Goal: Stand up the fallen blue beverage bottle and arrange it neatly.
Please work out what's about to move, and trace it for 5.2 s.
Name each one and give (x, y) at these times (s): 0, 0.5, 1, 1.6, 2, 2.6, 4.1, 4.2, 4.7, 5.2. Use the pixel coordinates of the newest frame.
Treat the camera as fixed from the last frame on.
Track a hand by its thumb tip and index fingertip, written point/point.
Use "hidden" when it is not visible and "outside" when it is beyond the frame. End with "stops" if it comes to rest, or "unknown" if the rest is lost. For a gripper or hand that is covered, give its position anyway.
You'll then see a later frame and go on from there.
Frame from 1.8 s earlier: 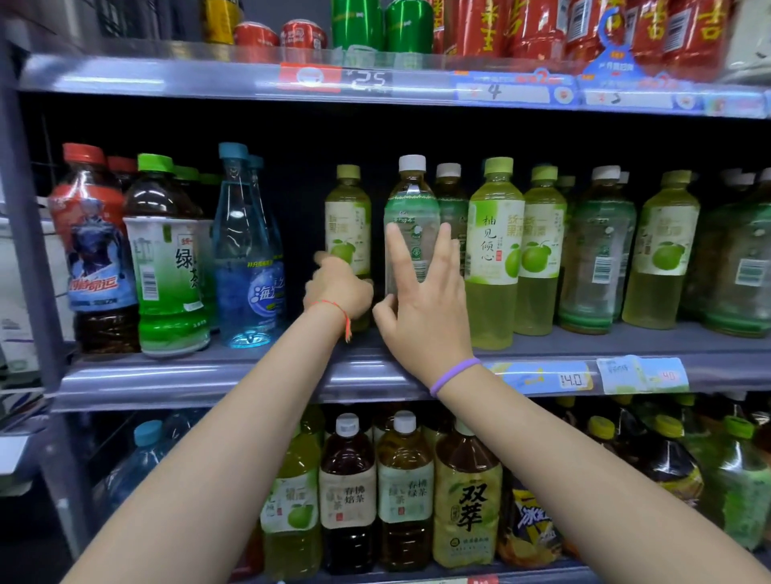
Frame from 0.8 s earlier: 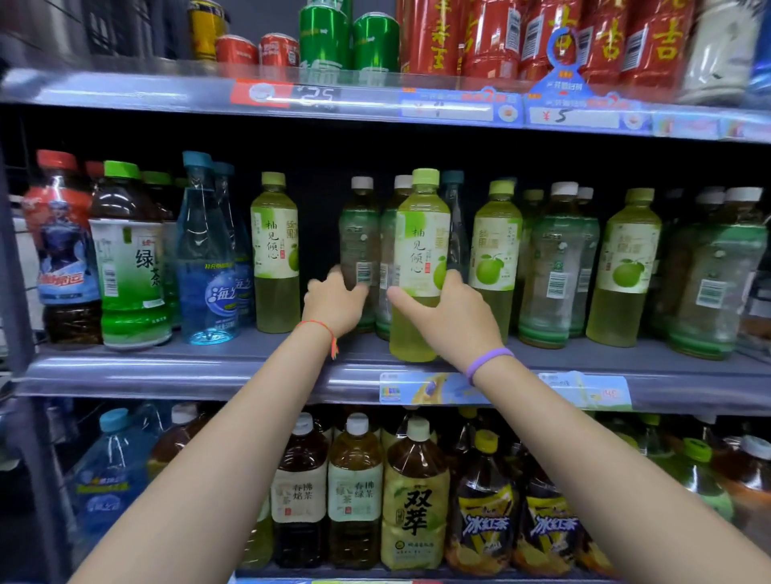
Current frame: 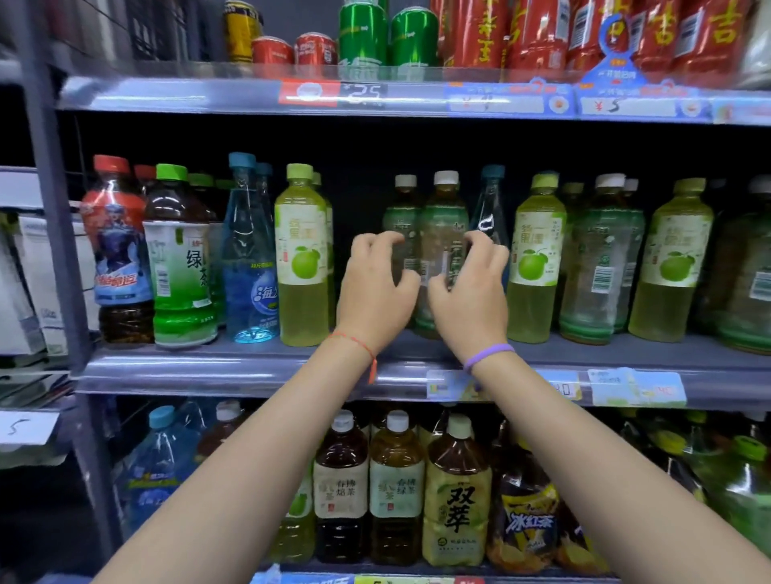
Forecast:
light green bottle with fruit label: (325, 247) (325, 247) (325, 247) (325, 247) (325, 247) (325, 247) (325, 247) (325, 247) (311, 232) (317, 235)
light green bottle with fruit label: (302, 255) (302, 255) (302, 255) (302, 255) (297, 251) (257, 258) (257, 258) (257, 258) (325, 244) (352, 250)
blue beverage bottle: (489, 241) (489, 241) (474, 254) (432, 257) (371, 256) (338, 255) (262, 252) stops
blue beverage bottle: (248, 250) (248, 250) (248, 250) (248, 250) (248, 250) (242, 248) (225, 249) stops
dark green tea bottle with white cap: (443, 253) (408, 255) (407, 255) (414, 251) stops
dark green tea bottle with white cap: (404, 247) (379, 241) (381, 244) hidden hidden (403, 243) stops
left hand: (410, 270)/(396, 237) (441, 267)/(365, 231) (439, 256)/(367, 237) (377, 263)/(382, 250) (324, 281)/(277, 251) (261, 293)/(262, 277) (332, 289)/(325, 252) (353, 282)/(321, 247) (363, 257)/(303, 242) (386, 254)/(351, 248)
right hand: (441, 274)/(463, 240) (466, 271)/(462, 239) (457, 236)/(463, 207) (412, 219)/(416, 208) (339, 252)/(357, 176) (311, 297)/(354, 273) (342, 296)/(335, 292) (361, 297)/(358, 281) (331, 308)/(368, 275) (331, 282)/(348, 269)

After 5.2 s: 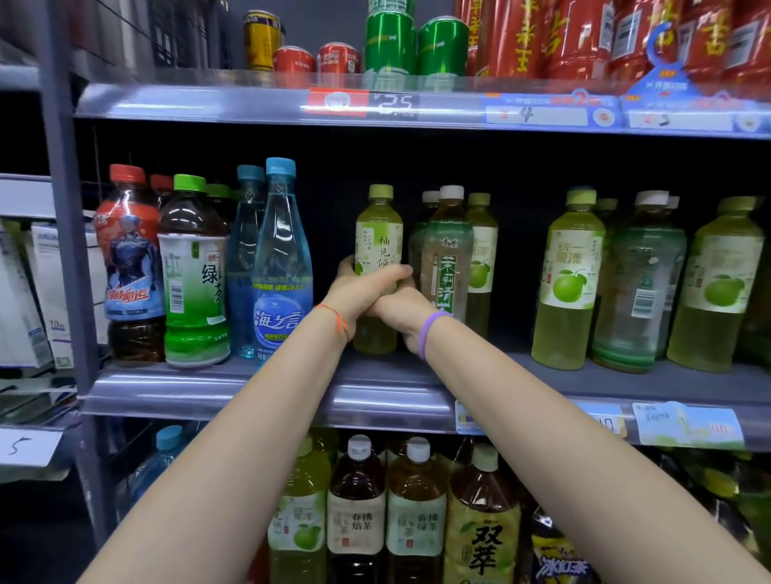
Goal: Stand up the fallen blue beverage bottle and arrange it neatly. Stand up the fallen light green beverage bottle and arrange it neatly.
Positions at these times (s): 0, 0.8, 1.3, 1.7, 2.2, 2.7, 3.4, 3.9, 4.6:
light green bottle with fruit label: (341, 248) (357, 252) stops
light green bottle with fruit label: (479, 265) (479, 265) (474, 268) (493, 278) (419, 271) (393, 273) stops
dark green tea bottle with white cap: (447, 267) (442, 267) (426, 264) (528, 265) stops
dark green tea bottle with white cap: (423, 259) (423, 259) (423, 259) (423, 259) (423, 259) (423, 259) (461, 264) (473, 270) (492, 274)
left hand: (410, 270)/(372, 263) (467, 307)/(410, 267) (443, 293)/(395, 275) (460, 257)/(503, 277) (470, 285)/(473, 268) (456, 286)/(418, 278) (484, 281)/(431, 269) (480, 283)/(447, 281) (501, 292)/(466, 301)
right hand: (351, 299)/(368, 284) (480, 302)/(502, 287) (447, 299)/(489, 286) (468, 313)/(493, 295) (431, 340)/(425, 329) (522, 322)/(497, 321) (566, 316)/(547, 317) (588, 275)/(619, 209) (545, 283)/(552, 284)

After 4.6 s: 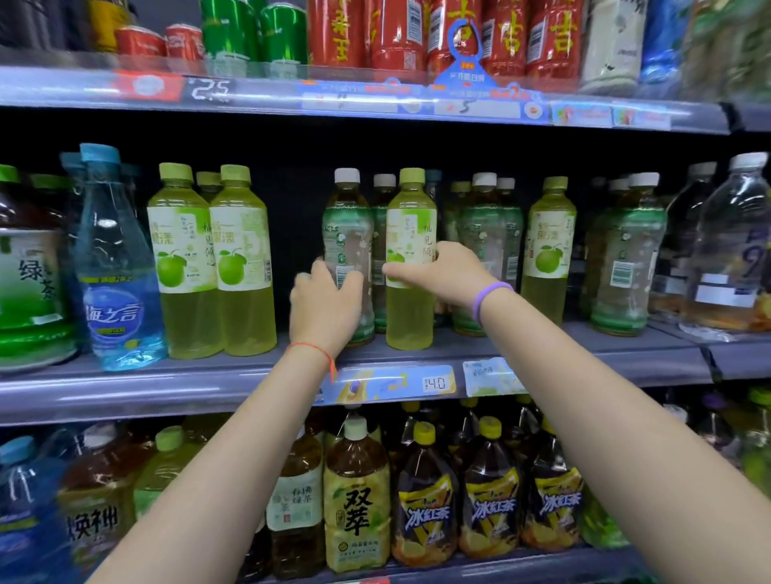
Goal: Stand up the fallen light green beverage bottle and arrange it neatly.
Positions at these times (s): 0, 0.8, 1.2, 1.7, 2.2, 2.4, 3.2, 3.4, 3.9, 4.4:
light green bottle with fruit label: (411, 259) (380, 226) (317, 254) (304, 259) stops
light green bottle with fruit label: (549, 250) (549, 250) (549, 250) (553, 249) (545, 254) (547, 240) (359, 255) (351, 257) stops
dark green tea bottle with white cap: (348, 255) (372, 255) (386, 254) (394, 255) (450, 255) (451, 257) (439, 257) (439, 257) (439, 255) (488, 256)
dark green tea bottle with white cap: (482, 250) (482, 250) (482, 250) (482, 250) (482, 250) (482, 250) (482, 250) (482, 250) (482, 250) (520, 253)
left hand: (353, 271)/(331, 283) (398, 279)/(361, 230) (346, 267)/(301, 249) (426, 279)/(376, 233) (452, 284)/(426, 280) (438, 277)/(421, 272) (332, 286)/(340, 273) (346, 295)/(361, 287) (465, 278)/(409, 262) (539, 247)/(512, 256)
right hand: (384, 260)/(398, 261) (352, 224)/(362, 236) (401, 237)/(399, 263) (535, 253)/(574, 228) (523, 265)/(551, 258) (522, 252)/(550, 232) (326, 254)/(363, 237) (342, 275)/(358, 250) (529, 261)/(539, 245) (530, 241)/(529, 247)

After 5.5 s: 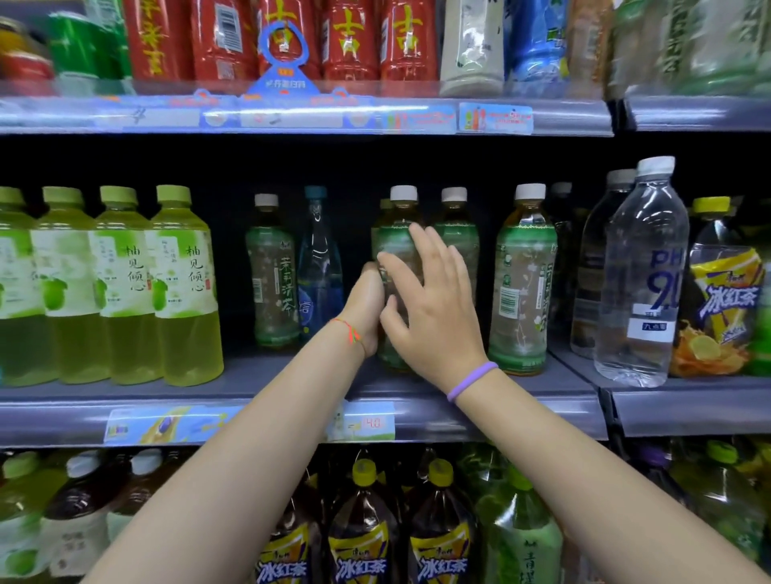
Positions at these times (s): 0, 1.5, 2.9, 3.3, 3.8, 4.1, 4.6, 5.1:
light green bottle with fruit label: hidden (392, 258) (352, 286) (145, 288) (23, 269) (51, 273) (87, 280) (103, 286)
blue beverage bottle: (318, 265) (325, 265) (267, 279) outside outside outside (0, 269) (28, 279)
dark green tea bottle with white cap: (404, 275) (433, 275) stops
left hand: (383, 264)/(414, 277) (336, 292)/(312, 279) (298, 293)/(266, 270) outside outside outside outside (32, 274)/outside
right hand: (399, 296)/(389, 258) (363, 269)/(388, 268) (294, 312)/(331, 279) (15, 284)/(88, 254) outside outside/(28, 230) outside/(89, 215) (52, 254)/(96, 211)

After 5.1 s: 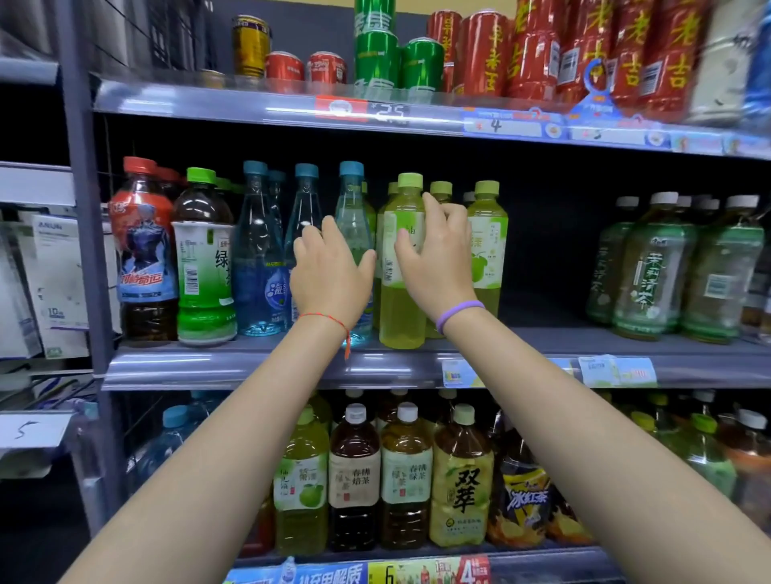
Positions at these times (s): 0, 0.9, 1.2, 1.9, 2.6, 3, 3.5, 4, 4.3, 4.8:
light green bottle with fruit label: (405, 261) (365, 262) stops
dark green tea bottle with white cap: (510, 245) (510, 245) (484, 246) (603, 256) (572, 260) (570, 257) (544, 259) stops
dark green tea bottle with white cap: (651, 266) (651, 266) (651, 266) (651, 266) (640, 266) (599, 262) (576, 264) stops
dark green tea bottle with white cap: (724, 270) (724, 270) (724, 270) (724, 270) (724, 270) (724, 270) (721, 267) (662, 262) (637, 263) (637, 263)
left hand: (368, 248)/(324, 214) (528, 282)/(482, 249) (497, 268)/(442, 248) (599, 272)/(606, 276) (599, 291)/(541, 258) (625, 264)/(600, 229) (675, 288)/(652, 270) (686, 284)/(684, 239) (674, 296)/(658, 298) (698, 277)/(678, 262)
right hand: (404, 232)/(428, 199) (554, 299)/(544, 286) (523, 266)/(513, 276) (595, 248)/(595, 216) (653, 296)/(657, 279) (650, 306)/(625, 295) (704, 288)/(719, 281) (683, 318)/(667, 317) (671, 294)/(669, 274) (691, 294)/(683, 284)

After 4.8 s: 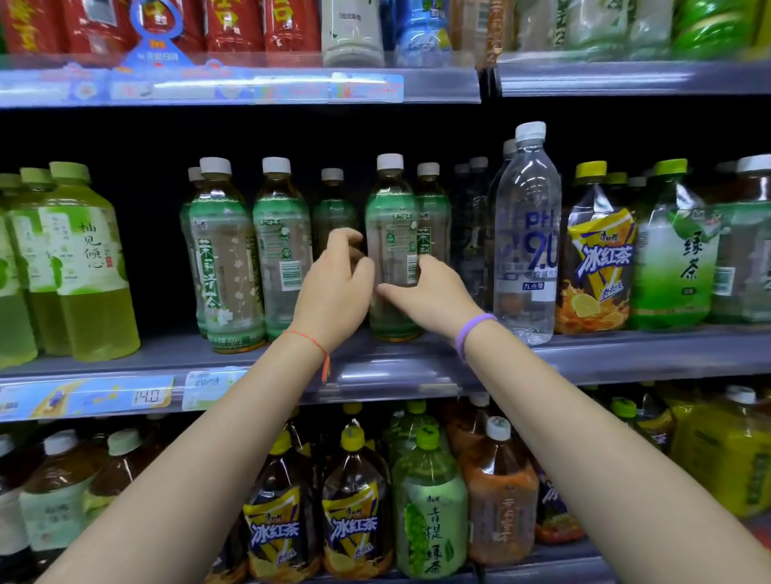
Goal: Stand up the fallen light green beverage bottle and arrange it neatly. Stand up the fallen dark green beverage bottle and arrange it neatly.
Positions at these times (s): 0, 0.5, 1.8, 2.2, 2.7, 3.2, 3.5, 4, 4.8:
dark green tea bottle with white cap: (393, 247) (415, 247) (413, 246) (425, 248) stops
dark green tea bottle with white cap: (283, 247) (283, 247) (283, 247) (283, 247) (283, 247) (278, 250) (327, 249) (336, 250) (336, 252)
left hand: (374, 260)/(369, 242) (396, 267)/(400, 268) (444, 268)/(405, 262) (454, 266)/(415, 261) (373, 246)/(354, 221) (308, 279)/(265, 228) (292, 255)/(299, 258) (291, 235)/(320, 257) (314, 235)/(340, 254)
right hand: (380, 281)/(396, 269) (385, 295)/(427, 268) (381, 301)/(401, 270) (396, 303)/(411, 269) (413, 268)/(467, 193) (310, 273)/(324, 254) (298, 247)/(338, 252) (316, 263)/(346, 252) (352, 226)/(341, 250)

